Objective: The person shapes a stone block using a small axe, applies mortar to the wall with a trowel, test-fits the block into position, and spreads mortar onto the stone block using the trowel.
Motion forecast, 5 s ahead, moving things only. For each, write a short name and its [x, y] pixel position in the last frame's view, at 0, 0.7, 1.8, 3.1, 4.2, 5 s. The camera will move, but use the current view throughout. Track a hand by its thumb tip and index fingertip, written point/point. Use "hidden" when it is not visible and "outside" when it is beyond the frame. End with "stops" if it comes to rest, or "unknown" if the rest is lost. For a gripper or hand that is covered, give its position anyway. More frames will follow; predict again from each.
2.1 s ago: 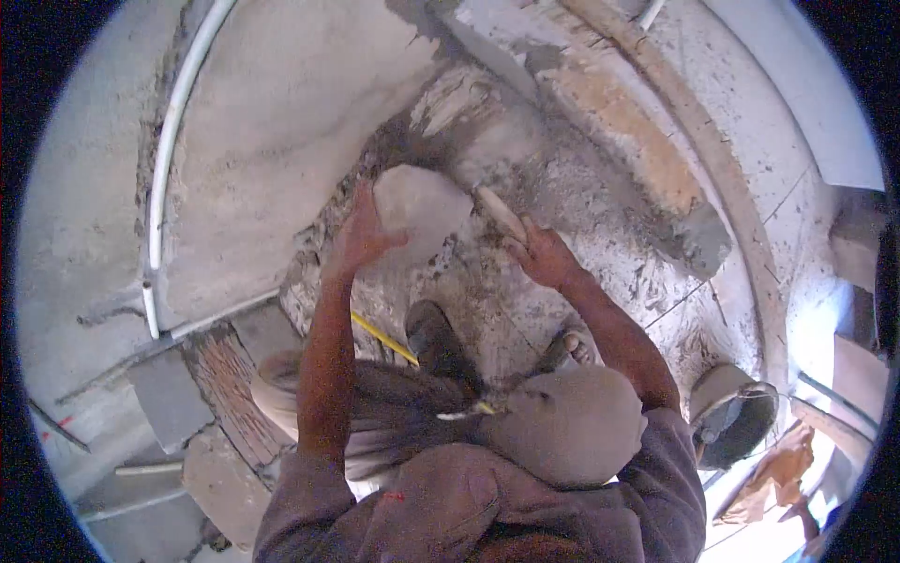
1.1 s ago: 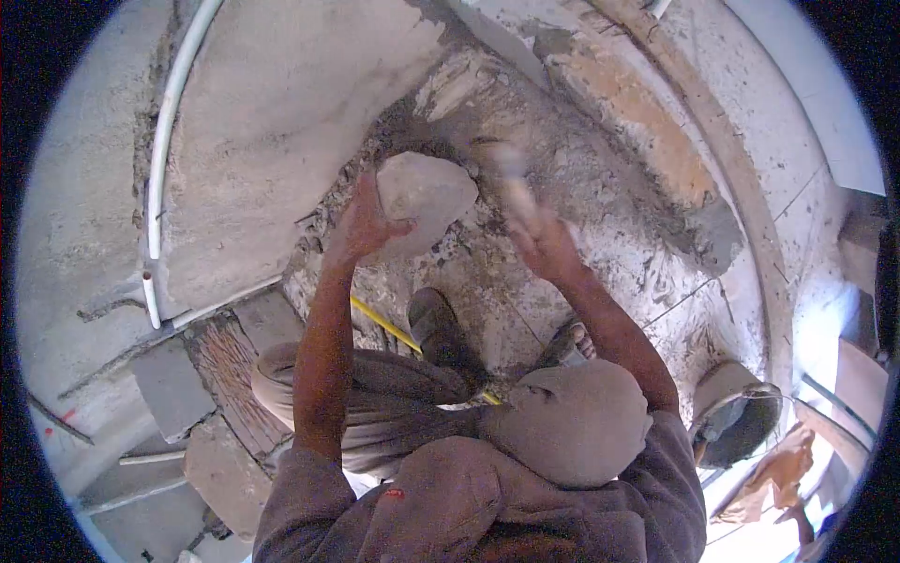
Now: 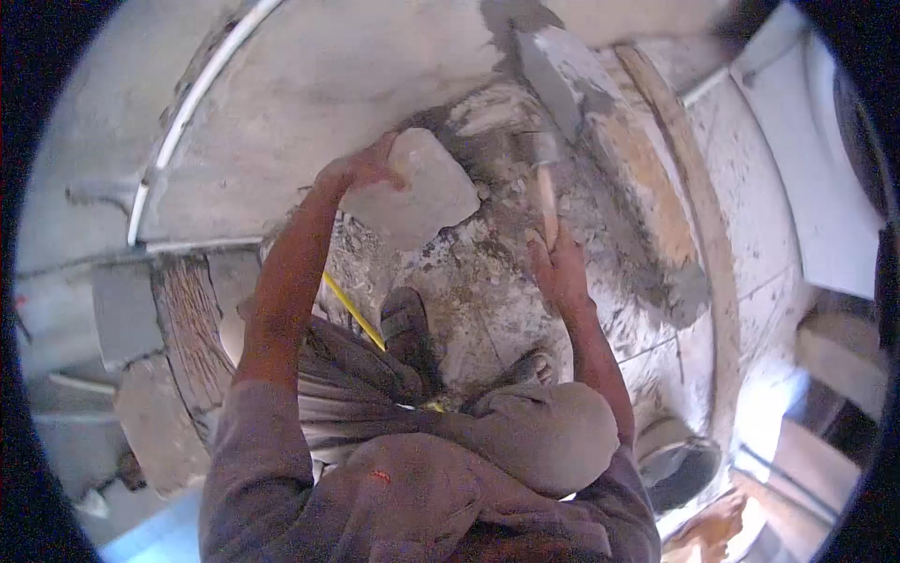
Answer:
pale stone block: [415, 190] [412, 191] [430, 205] [531, 222] [616, 377] [622, 393]
small wooden-handled axe: [547, 197] [503, 213] [587, 405] [589, 442] [585, 431] [582, 429]
left hand: [407, 186]/[400, 127] [399, 187]/[399, 136] [409, 229]/[401, 173] [490, 253]/[532, 225] [574, 367]/[634, 348] [584, 387]/[612, 399]
right hand: [524, 235]/[541, 225] [495, 239]/[510, 218] [579, 426]/[599, 423] [570, 447]/[586, 447] [574, 450]/[586, 449] [571, 448]/[593, 450]

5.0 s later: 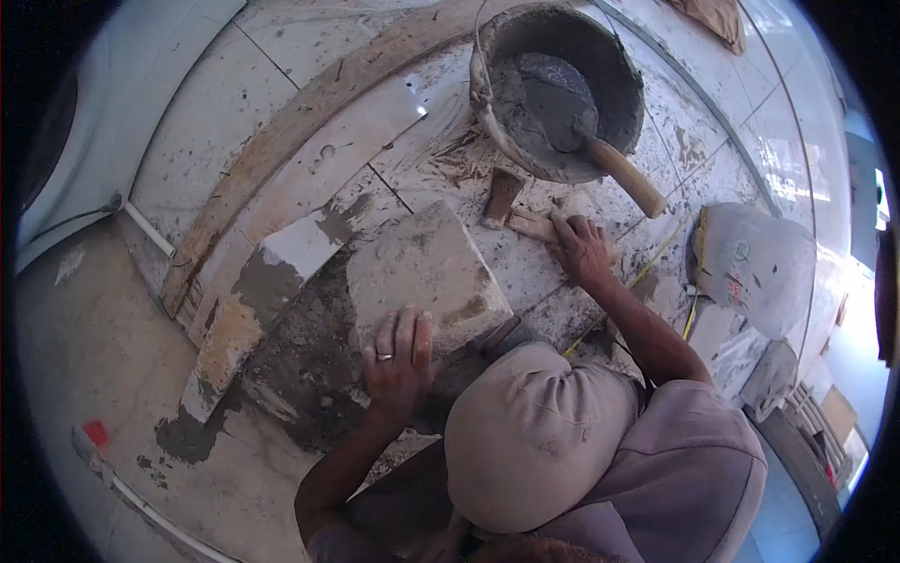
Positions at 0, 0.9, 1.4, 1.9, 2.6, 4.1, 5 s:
pale stone block: [425, 279] [412, 275] [357, 375] [306, 414] [304, 417] [303, 418] [300, 441]
small wooden-handled axe: [534, 225] [552, 234] stops
wooden-handled trowel: [574, 129] [574, 129] [601, 91] [572, 128] [580, 134] [596, 166] [183, 407]
left hand: [427, 341]/[425, 313] [426, 340]/[393, 286] [367, 421]/[319, 377] [331, 447]/[283, 440] [328, 448]/[281, 439] [329, 443]/[285, 439] [328, 451]/[282, 445]
right hand: [558, 243]/[556, 212] [589, 189]/[591, 152] [680, 133]/[655, 112] [624, 161]/[621, 144] [662, 182]/[643, 179] [645, 262]/[629, 243] [202, 444]/[192, 425]

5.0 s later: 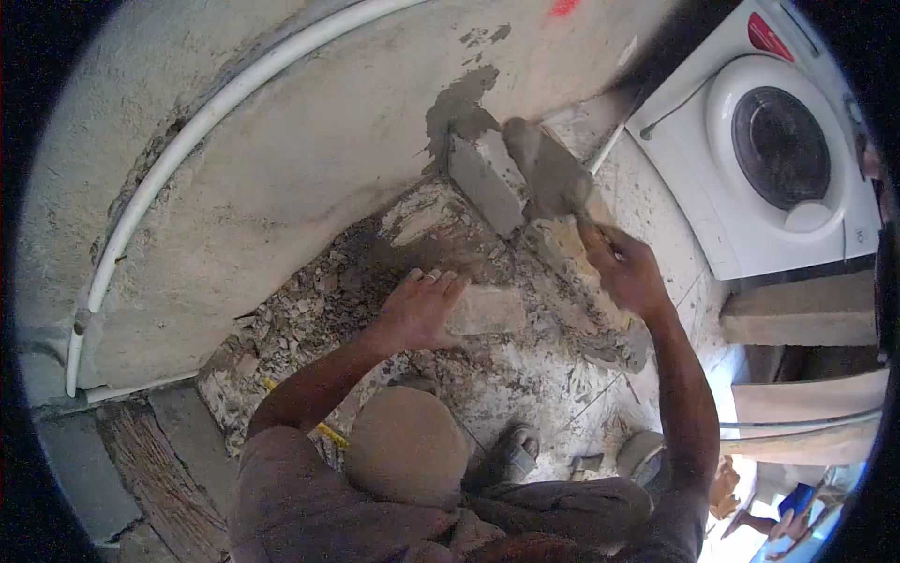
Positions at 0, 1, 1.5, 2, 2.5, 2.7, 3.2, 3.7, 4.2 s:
wooden-handled trowel: [560, 180] [579, 197] [703, 467] [664, 478] [656, 482] [661, 481] [655, 480] [648, 494] [676, 470]
left hand: [452, 339]/[458, 274] [453, 333]/[461, 273] [449, 331]/[464, 274] [445, 328]/[463, 272] [443, 332]/[455, 271] [435, 326]/[441, 267] unknown
right hand: [595, 246]/[594, 230] [603, 273]/[606, 244] [687, 510]/[692, 503] [656, 508]/[658, 501] [664, 501]/[656, 507] [667, 500]/[651, 516] [637, 513]/[627, 506] [627, 525]/[619, 516] [636, 501]/[636, 491]

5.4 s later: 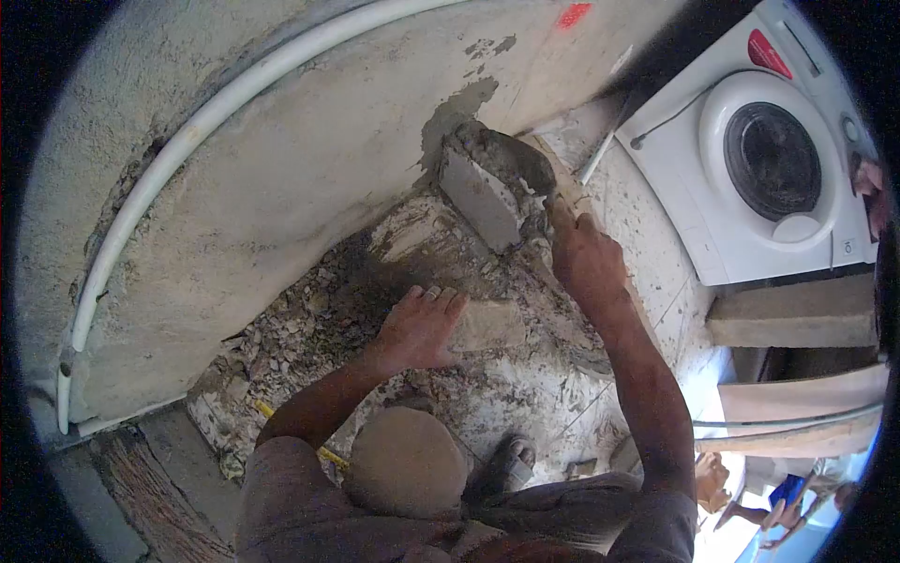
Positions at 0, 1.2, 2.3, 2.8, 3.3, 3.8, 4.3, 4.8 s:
wooden-handled trowel: [527, 169] [581, 229] [665, 378] [679, 478] [648, 482] [655, 485] [639, 304] [592, 236]
right hand: [567, 237]/[561, 200] [632, 308]/[618, 273] [646, 404]/[656, 379] [659, 514]/[667, 509] [656, 498]/[651, 502] [652, 529]/[644, 517] [649, 385]/[660, 355] [614, 317]/[614, 283]

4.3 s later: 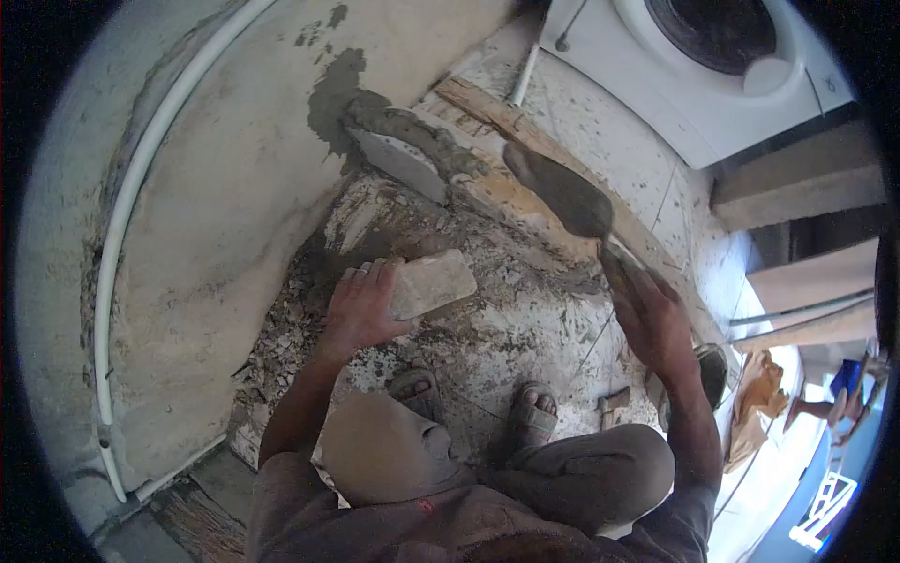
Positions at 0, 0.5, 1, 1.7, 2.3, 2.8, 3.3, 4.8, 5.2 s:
wooden-handled trowel: [577, 204] [489, 149] [508, 182] [714, 409] [681, 402] [688, 393] [680, 411] [381, 135] [316, 119]
right hand: [624, 298]/[626, 257] [550, 229]/[532, 190] [573, 260]/[558, 218] [710, 459]/[718, 443] [694, 426]/[694, 422] [693, 420]/[695, 413] [670, 448]/[671, 440] [420, 217]/[422, 181] [318, 196]/[337, 162]

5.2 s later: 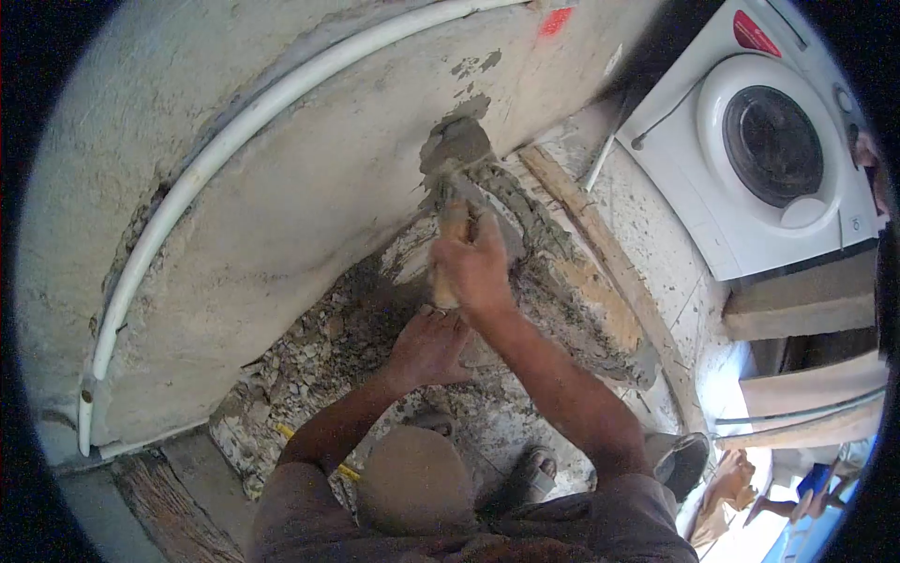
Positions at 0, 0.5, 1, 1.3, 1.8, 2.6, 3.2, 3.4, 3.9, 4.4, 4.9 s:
pale stone block: [481, 352] [503, 334] [487, 338] [482, 340] [486, 342] [477, 339] [487, 343] [491, 343] [476, 366] [498, 336] [502, 341]
wooden-handled trowel: [456, 158] [420, 125] [723, 399] [687, 489] [665, 476] [674, 497] [538, 229] [491, 177] [430, 105] [407, 120] [447, 143]
right hand: [436, 234]/[458, 207] [371, 236]/[420, 162] [701, 473]/[720, 446] [679, 529]/[688, 522] [670, 500]/[676, 491] [649, 527]/[647, 520] [580, 331]/[580, 296] [493, 255]/[506, 222] [382, 202]/[423, 156] [356, 234]/[389, 179] [399, 227]/[434, 188]

